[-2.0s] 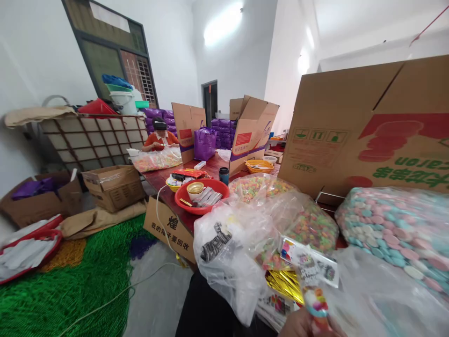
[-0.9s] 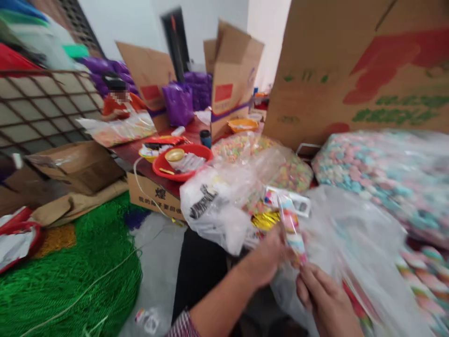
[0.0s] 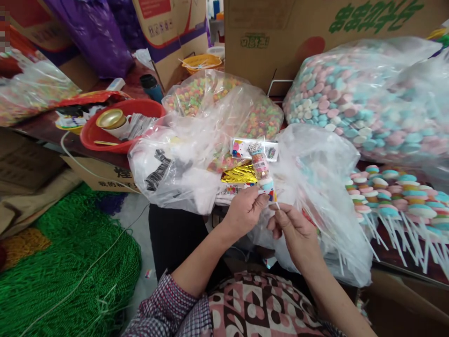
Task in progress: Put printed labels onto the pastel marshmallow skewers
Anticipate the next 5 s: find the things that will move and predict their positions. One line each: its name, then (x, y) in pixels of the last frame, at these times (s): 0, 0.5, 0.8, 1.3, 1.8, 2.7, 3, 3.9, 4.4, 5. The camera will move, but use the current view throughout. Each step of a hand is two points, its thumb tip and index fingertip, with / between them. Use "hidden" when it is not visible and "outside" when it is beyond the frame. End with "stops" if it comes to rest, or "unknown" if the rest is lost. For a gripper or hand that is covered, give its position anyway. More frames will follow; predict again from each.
marshmallow skewer in printed wrapper: (263, 175) (259, 174) (257, 176) (255, 179) (285, 209) (256, 175) (208, 161) (219, 163) (241, 168) (243, 168)
gold twist tie: hidden hidden hidden hidden hidden hidden hidden (245, 168) (237, 183) (240, 188)
left hand: (269, 194)/(263, 206) (276, 200)/(269, 213) (259, 180)/(270, 180) (272, 190)/(278, 190) (296, 227)/(285, 244) (249, 189)/(246, 198) (215, 168)/(220, 181) (228, 172)/(229, 184) (235, 182)/(239, 190) (237, 179)/(241, 195)
right hand: (276, 210)/(269, 206) (277, 210)/(269, 192) (274, 212)/(265, 196) (263, 212)/(256, 214) (299, 207)/(279, 195) (255, 178)/(251, 174) (244, 177)/(244, 180) (245, 169)/(244, 172) (241, 185)/(240, 191) (243, 188)/(244, 192)

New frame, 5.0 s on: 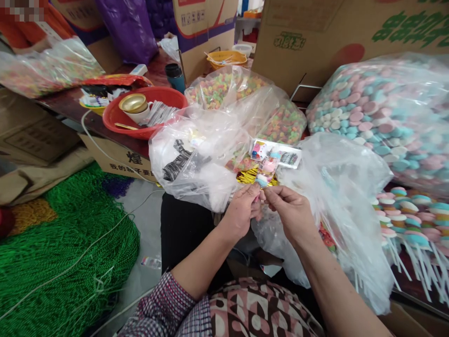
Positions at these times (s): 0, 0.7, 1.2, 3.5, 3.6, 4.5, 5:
marshmallow skewer in printed wrapper: (268, 169) (277, 175) (278, 174) hidden hidden hidden hidden
gold twist tie: (262, 189) (269, 195) (271, 193) hidden hidden hidden hidden
clear printed label sleeve: hidden hidden hidden (276, 189) (303, 207) (300, 220) (305, 220)
left hand: (261, 180)/(261, 197) (270, 183)/(270, 204) (272, 188)/(270, 199) (275, 181)/(271, 184) (297, 200)/(291, 201) (293, 215)/(288, 220) (295, 213)/(281, 223)
right hand: (265, 189)/(263, 194) (271, 192)/(271, 198) (273, 194)/(272, 198) (418, 315)/(397, 304) (361, 263)/(340, 248) (308, 215)/(307, 223) (310, 215)/(307, 226)

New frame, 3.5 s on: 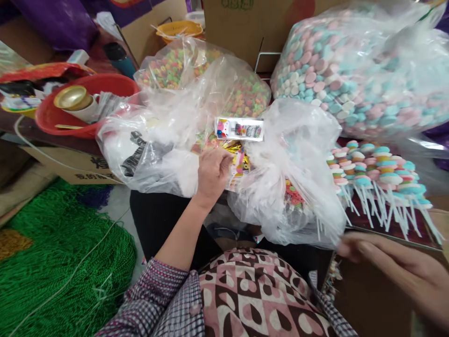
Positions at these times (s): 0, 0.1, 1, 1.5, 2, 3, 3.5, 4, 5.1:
clear printed label sleeve: (238, 165) (259, 175) (262, 189) (267, 188) (271, 186) (259, 173) (302, 190) hidden hidden
pastel marshmallow skewer: hidden hidden hidden hidden hidden (367, 173) (386, 175) (366, 188) (394, 213)
left hand: (235, 157)/(234, 161) (252, 170)/(250, 172) (255, 186)/(252, 191) (257, 183)/(247, 196) (261, 182)/(258, 194) (251, 177)/(251, 177) (296, 164)/(300, 166) (375, 170)/(376, 156) (338, 143)/(332, 144)
right hand: (353, 242)/(343, 239) (310, 213)/(298, 205) (267, 182)/(269, 190) (269, 182)/(269, 193) (343, 182)/(331, 182) (369, 192)/(355, 194) (393, 203)/(388, 197) (388, 219)/(384, 210) (405, 246)/(400, 233)

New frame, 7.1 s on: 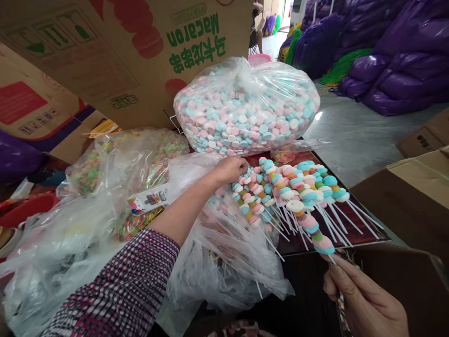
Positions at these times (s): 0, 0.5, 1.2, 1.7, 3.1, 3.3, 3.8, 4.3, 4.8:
clear printed label sleeve: hidden hidden hidden hidden (124, 317) (150, 289) (155, 277) (154, 285) (158, 295)
pastel marshmallow skewer: (311, 227) (311, 223) (284, 207) (244, 223) (120, 261) (140, 247) (160, 240) (209, 274) (215, 278)
single pink marshmallow: hidden hidden (253, 175) (214, 199) (97, 239) (118, 229) (142, 217) (192, 261) (195, 273)
left hand: (243, 170)/(245, 172) (259, 171)/(256, 172) (256, 171)/(257, 169) (212, 204)/(219, 195) (104, 297)/(125, 265) (137, 282)/(152, 275) (134, 277)/(152, 278) (131, 283)/(150, 280) (138, 287)/(155, 288)
right hand: (328, 267)/(321, 256) (328, 263)/(322, 251) (307, 255)/(302, 237) (260, 271)/(256, 251) (125, 309)/(138, 294) (150, 286)/(157, 270) (173, 285)/(172, 268) (226, 307)/(222, 306) (238, 298)/(233, 287)

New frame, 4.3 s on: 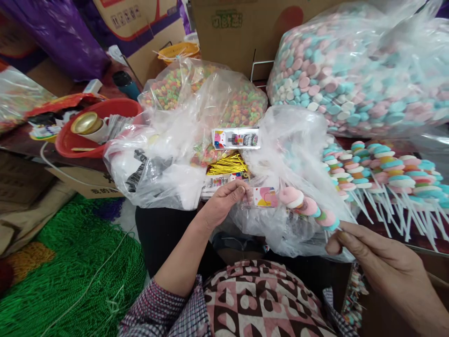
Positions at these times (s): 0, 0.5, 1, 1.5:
clear printed label sleeve: (261, 197) (264, 205) (261, 198) (259, 203)
pastel marshmallow skewer: (310, 208) (300, 216) (300, 210) (296, 216)
single pink marshmallow: (286, 195) (273, 207) (271, 197) (269, 203)
left hand: (244, 187)/(249, 194) (252, 192)/(250, 201) (247, 188)/(247, 196) (251, 189)/(251, 194)

